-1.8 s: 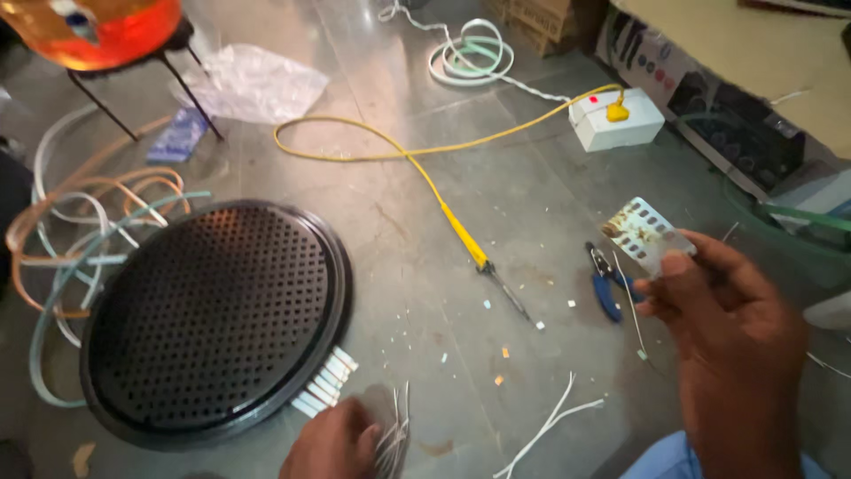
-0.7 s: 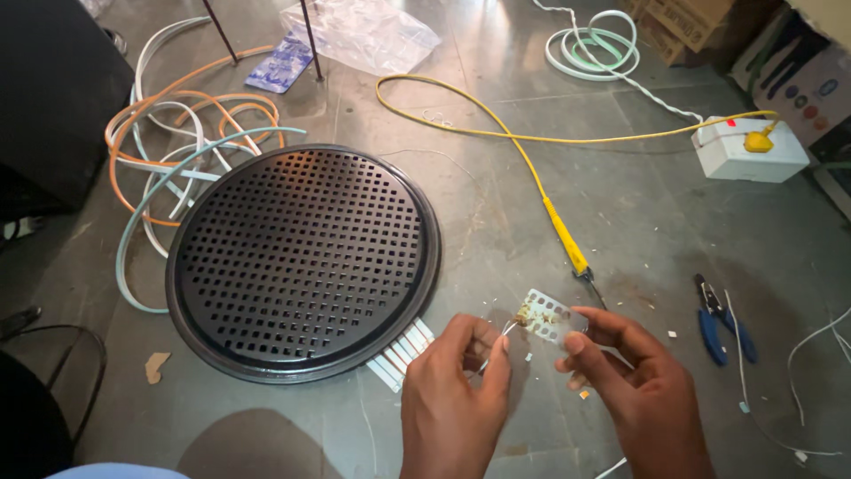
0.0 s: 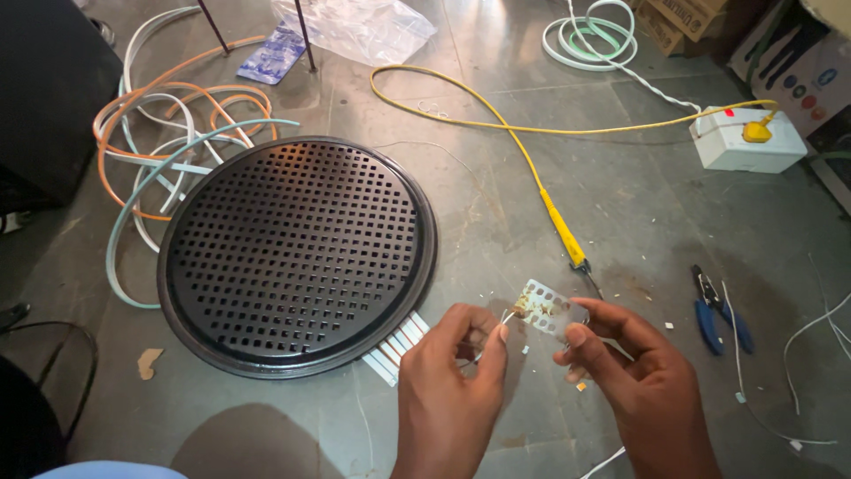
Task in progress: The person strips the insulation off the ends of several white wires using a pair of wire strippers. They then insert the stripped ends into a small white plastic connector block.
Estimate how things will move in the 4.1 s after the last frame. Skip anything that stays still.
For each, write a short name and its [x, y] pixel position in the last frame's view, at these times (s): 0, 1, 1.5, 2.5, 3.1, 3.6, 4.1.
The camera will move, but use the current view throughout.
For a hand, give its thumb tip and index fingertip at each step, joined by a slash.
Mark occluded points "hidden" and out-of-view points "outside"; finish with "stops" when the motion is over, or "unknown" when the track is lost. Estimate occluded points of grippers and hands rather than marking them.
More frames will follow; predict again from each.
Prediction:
short white wire: [489, 339] [482, 350] [478, 348] [480, 349] [478, 355] stops
left hand: [501, 333]/[489, 329] [507, 336]/[497, 343] [505, 333]/[497, 338] [510, 337]/[499, 338] [501, 337]/[495, 347] stops

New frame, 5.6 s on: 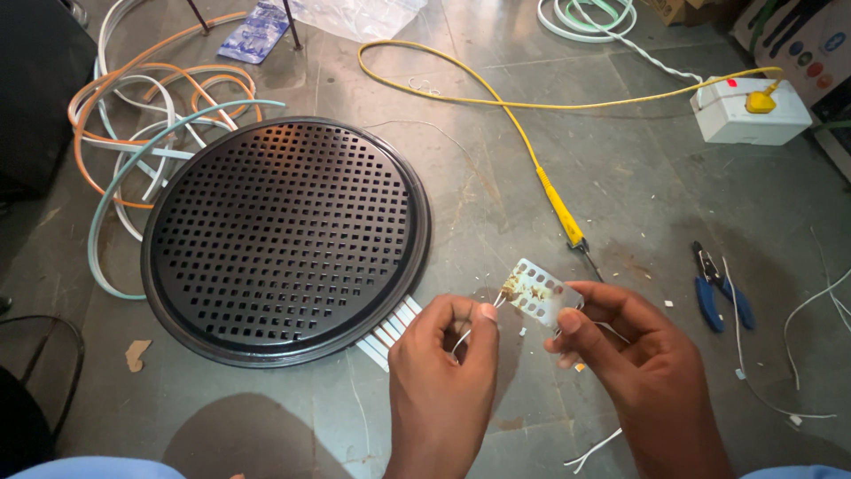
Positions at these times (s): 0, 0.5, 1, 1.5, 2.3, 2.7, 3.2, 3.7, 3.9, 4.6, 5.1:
small white perforated plastic piece: [540, 293] [537, 294] [542, 293] [545, 291] [561, 286] [682, 253] [715, 254] [684, 259] [679, 255] [615, 265] [539, 300]
short white wire: [464, 337] [459, 332] [456, 339] [457, 341] [457, 332] [510, 368] [595, 405] [579, 412] stops
left hand: [485, 309]/[481, 326] [481, 306]/[475, 321] [480, 301]/[476, 325] [481, 305]/[482, 324] [484, 308]/[480, 316] [543, 363]/[527, 358] [551, 425]/[540, 391] [449, 387]/[435, 381] [448, 389]/[432, 375] [433, 336]/[422, 332] [474, 330]/[472, 325]
right hand: [568, 322]/[566, 295] [568, 323]/[567, 295] [571, 319]/[569, 296] [573, 320]/[572, 293] [596, 314]/[589, 295] [724, 284]/[709, 267] [753, 282]/[741, 265] [720, 287]/[707, 270] [714, 286]/[701, 266] [650, 296]/[636, 270] [566, 329]/[560, 304]

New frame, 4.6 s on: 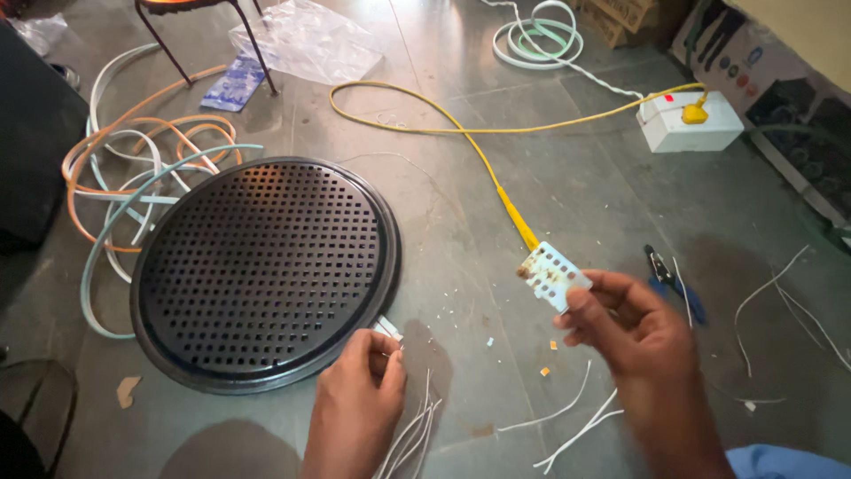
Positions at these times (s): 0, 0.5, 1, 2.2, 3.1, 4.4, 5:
small white perforated plastic piece: [553, 275] [492, 313] [483, 318] [480, 321] [481, 322] [481, 322] [488, 315]
short white wire: hidden [432, 346] [428, 339] [402, 361] [401, 367] [402, 366] [407, 372]
left hand: [401, 352]/[392, 350] [432, 343]/[433, 339] [430, 337]/[429, 340] [427, 334]/[428, 338] [429, 335]/[429, 345] [435, 339]/[431, 345] [437, 343]/[435, 355]
right hand: [581, 300]/[574, 279] [514, 336]/[513, 315] [506, 342]/[506, 319] [501, 342]/[501, 320] [505, 347]/[503, 319] [505, 345]/[503, 320] [513, 339]/[513, 315]

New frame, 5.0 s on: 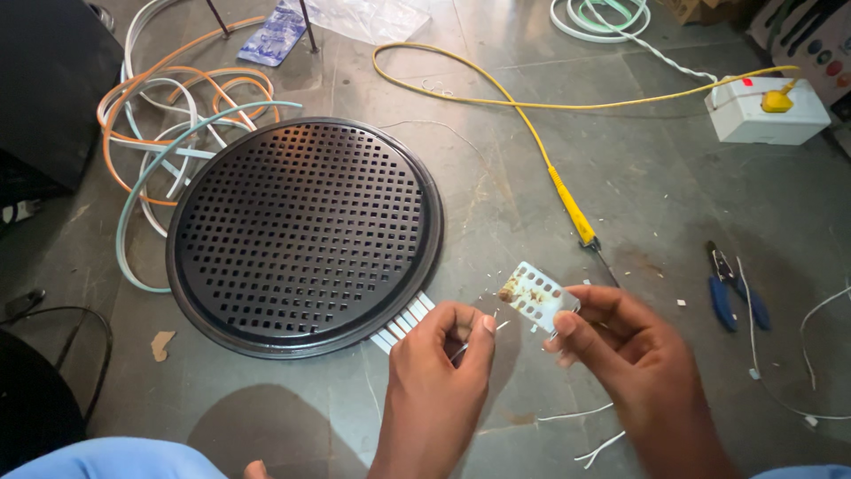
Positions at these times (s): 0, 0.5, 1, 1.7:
small white perforated plastic piece: [539, 297] [664, 254] [668, 258] [617, 270]
short white wire: [461, 350] [648, 383] [658, 436] [658, 436]
left hand: [487, 321]/[481, 333] [636, 386]/[625, 373] [450, 399]/[446, 382] [461, 352]/[448, 329]
right hand: [567, 325]/[565, 299] [693, 282]/[688, 264] [695, 288]/[686, 268] [647, 299]/[640, 271]

